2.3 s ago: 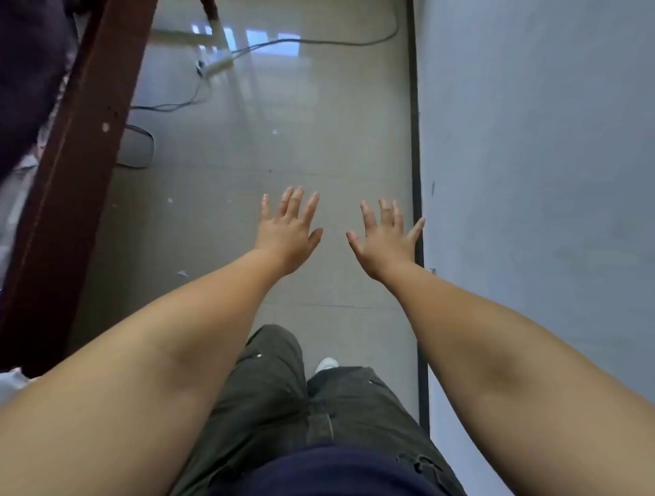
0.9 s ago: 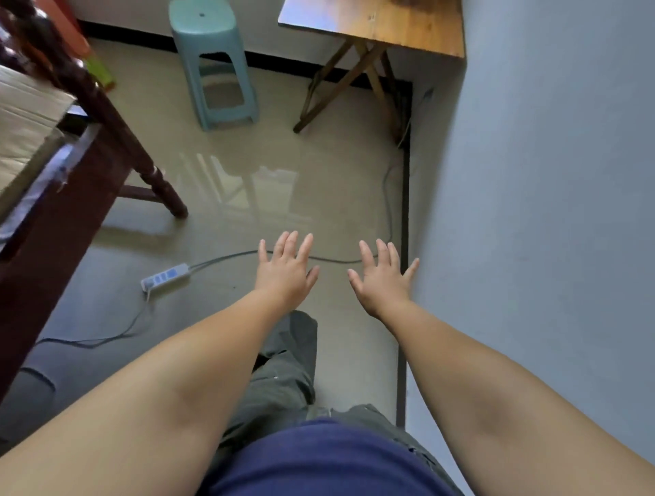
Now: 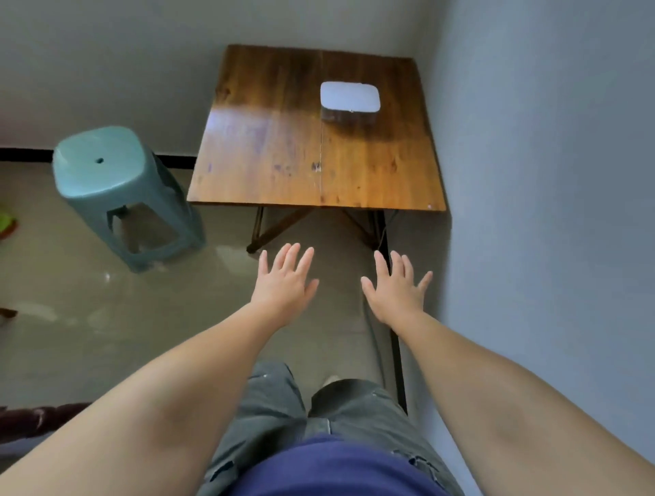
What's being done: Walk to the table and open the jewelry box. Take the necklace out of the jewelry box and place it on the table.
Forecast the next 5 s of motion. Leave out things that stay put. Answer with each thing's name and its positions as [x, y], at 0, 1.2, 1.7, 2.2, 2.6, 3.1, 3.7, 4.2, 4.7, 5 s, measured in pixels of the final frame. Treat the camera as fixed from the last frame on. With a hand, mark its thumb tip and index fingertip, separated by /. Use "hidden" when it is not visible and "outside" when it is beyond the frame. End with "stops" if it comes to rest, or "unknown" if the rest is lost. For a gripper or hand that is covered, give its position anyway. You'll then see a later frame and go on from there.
clear jewelry box with white lid: [350, 102] [347, 67] [352, 78] [352, 84] stops
silver necklace with heart pendant: hidden hidden [332, 94] [331, 79] [330, 65] [292, 111] [268, 139] [271, 127] stops
gold necklace with red pendant: hidden hidden [349, 101] [349, 101] [349, 101] [349, 101] [349, 101] [345, 87] [340, 72] [321, 71]
left hand: [315, 276]/[308, 245] [317, 91]/[326, 93] [322, 107]/[320, 100] [324, 110]/[322, 105] [335, 83]/[334, 75] [284, 88]/[274, 96] [284, 120]/[283, 114] [328, 107]/[326, 107] [337, 90]/[337, 76] [317, 70]/[313, 84]
right hand: [367, 275]/[380, 251] [351, 92]/[347, 81] [370, 67]/[372, 55] [326, 100]/[327, 101] [328, 59]/[328, 61] [302, 129]/[302, 130] [274, 147]/[278, 147] [349, 98]/[349, 97] [343, 71]/[340, 71] [334, 72]/[334, 65]

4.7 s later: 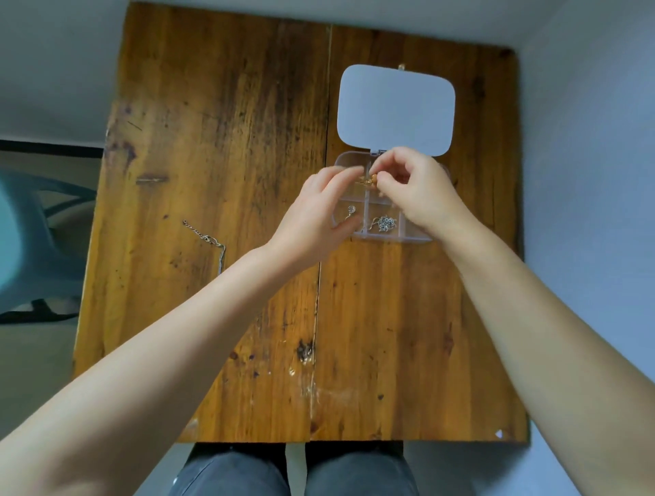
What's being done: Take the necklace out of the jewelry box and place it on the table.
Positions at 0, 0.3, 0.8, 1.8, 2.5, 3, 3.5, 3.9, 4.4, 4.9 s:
gold necklace with red pendant: [369, 181] [322, 223] [242, 282] [254, 296] [261, 303] stops
thin necklace with star pendant: [420, 189] [420, 189] [420, 189] [420, 189] [418, 189] [394, 197] [308, 317] [314, 319] stops
left hand: [359, 215]/[361, 175] [313, 209]/[304, 240] [252, 265]/[233, 290] [294, 228]/[299, 205] [348, 233]/[339, 225] [376, 209]/[371, 242] [300, 259]/[273, 269] [314, 270]/[306, 260] [337, 233]/[337, 215] [339, 228]/[338, 208]
right hand: [377, 171]/[370, 171] [355, 224]/[358, 216] [251, 279]/[235, 267] [311, 301]/[305, 306] [444, 185]/[439, 192] [418, 194]/[401, 193] [327, 358]/[322, 357] [325, 366]/[330, 370] [360, 201]/[349, 195] [348, 212]/[347, 208]

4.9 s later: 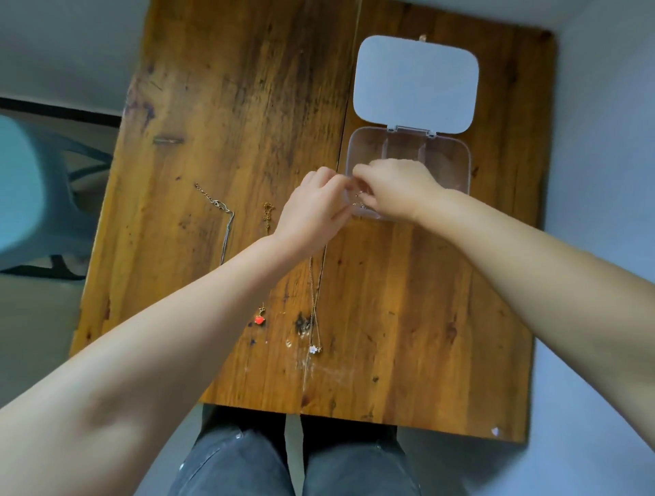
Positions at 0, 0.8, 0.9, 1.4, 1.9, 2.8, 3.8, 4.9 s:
silver necklace with round pendant: [357, 198] [357, 313] [355, 317] [355, 307] stops
silver necklace with small ornate pendant: [399, 204] [399, 204] [399, 204] [399, 204] [416, 206] [468, 212] [443, 278] [423, 317]
left hand: [349, 203]/[349, 182] [358, 262]/[337, 261] [365, 264]/[347, 261] [362, 244]/[371, 221] [354, 209]/[354, 206] [440, 220]/[431, 249] [390, 271]/[416, 273] [425, 237]/[435, 243]
right hand: [360, 188]/[359, 184] [368, 355]/[368, 350] [357, 359]/[356, 360] [406, 293]/[403, 289] [407, 209]/[397, 214] [504, 198]/[495, 196] [469, 280]/[466, 263] [415, 357]/[408, 356]

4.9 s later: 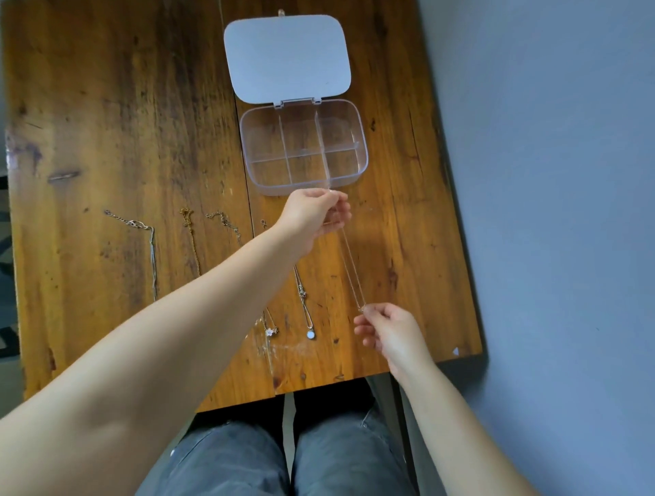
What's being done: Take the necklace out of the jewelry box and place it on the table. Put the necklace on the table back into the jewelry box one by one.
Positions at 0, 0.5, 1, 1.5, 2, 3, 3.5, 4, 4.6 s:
silver necklace with heart pendant: [155, 266] [155, 266] [155, 266] [153, 264] [133, 261] [227, 175] [262, 143] stops
gold necklace with red pendant: [195, 258] [195, 258] [195, 258] [195, 258] [195, 258] [195, 258] [195, 258] [192, 258] [186, 219]
silver necklace with small ornate pendant: [352, 268] [349, 264] [325, 255] stops
left hand: [336, 196]/[348, 199] [331, 211]/[338, 206] [158, 330]/[141, 326] [167, 336]/[162, 339] [107, 287]/[104, 290] [221, 166]/[216, 168] [211, 318]/[204, 325] [202, 308]/[197, 305] [143, 240]/[153, 234]
right hand: [364, 309]/[359, 310] [371, 306]/[367, 317] [211, 272]/[205, 279] [171, 316]/[146, 312] [164, 242]/[169, 249] [246, 137]/[234, 134] [206, 282]/[194, 280] [199, 292]/[192, 286] [216, 196]/[207, 207]

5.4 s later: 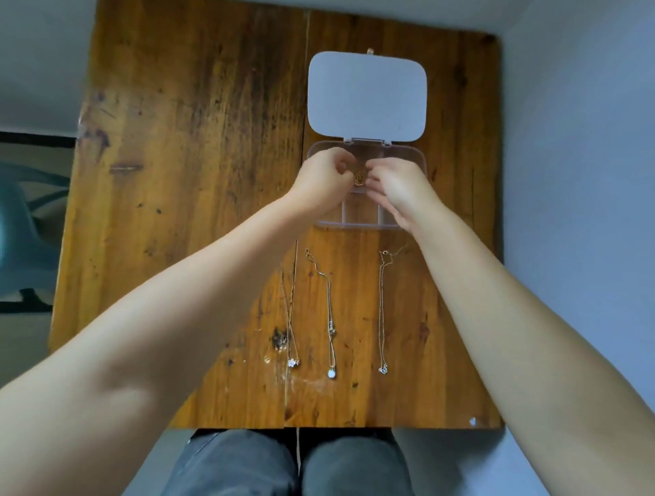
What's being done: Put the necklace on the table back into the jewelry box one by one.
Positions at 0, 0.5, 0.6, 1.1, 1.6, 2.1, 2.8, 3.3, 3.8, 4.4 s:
silver necklace with round pendant: [330, 312] [330, 312] [328, 326] [326, 307] [328, 205] stops
silver necklace with small ornate pendant: [382, 310] [382, 310] [382, 310] [382, 310] [382, 310] [382, 310] [397, 327] [417, 292] [426, 178] [371, 199]
left hand: [346, 169]/[356, 160] [345, 364]/[323, 357] [339, 367]/[321, 359] [323, 302]/[316, 314] [311, 204]/[310, 215] [350, 248]/[348, 244] [386, 286]/[388, 286] [337, 187]/[341, 189] [407, 205]/[417, 224] [358, 195]/[354, 211]
right hand: [374, 171]/[362, 164] [321, 282]/[331, 274] [325, 280]/[330, 278] [327, 289]/[317, 315] [359, 188]/[346, 196] [407, 250]/[392, 253] [373, 307]/[389, 277] [436, 263]/[421, 265] [472, 146]/[462, 155] [389, 181]/[379, 181]

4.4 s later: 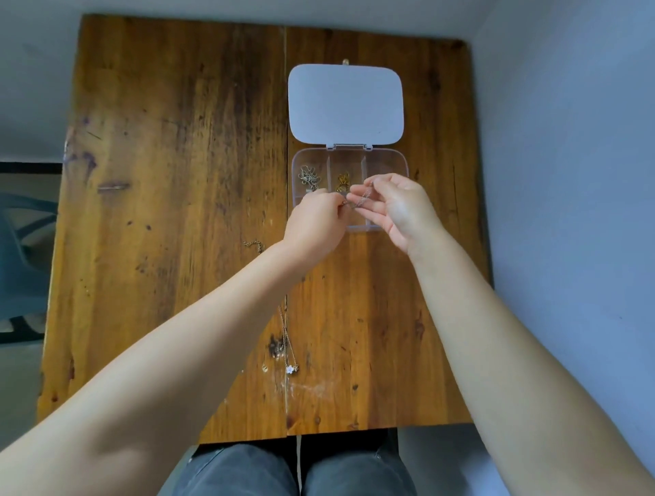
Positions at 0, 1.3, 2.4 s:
silver necklace with small ornate pendant: [356, 200] [344, 221] hidden
left hand: [343, 198]/[341, 215] [260, 246]/[257, 246] [393, 190]/[398, 188]
right hand: [373, 183]/[363, 183] [301, 363]/[301, 354] [455, 245]/[449, 239]

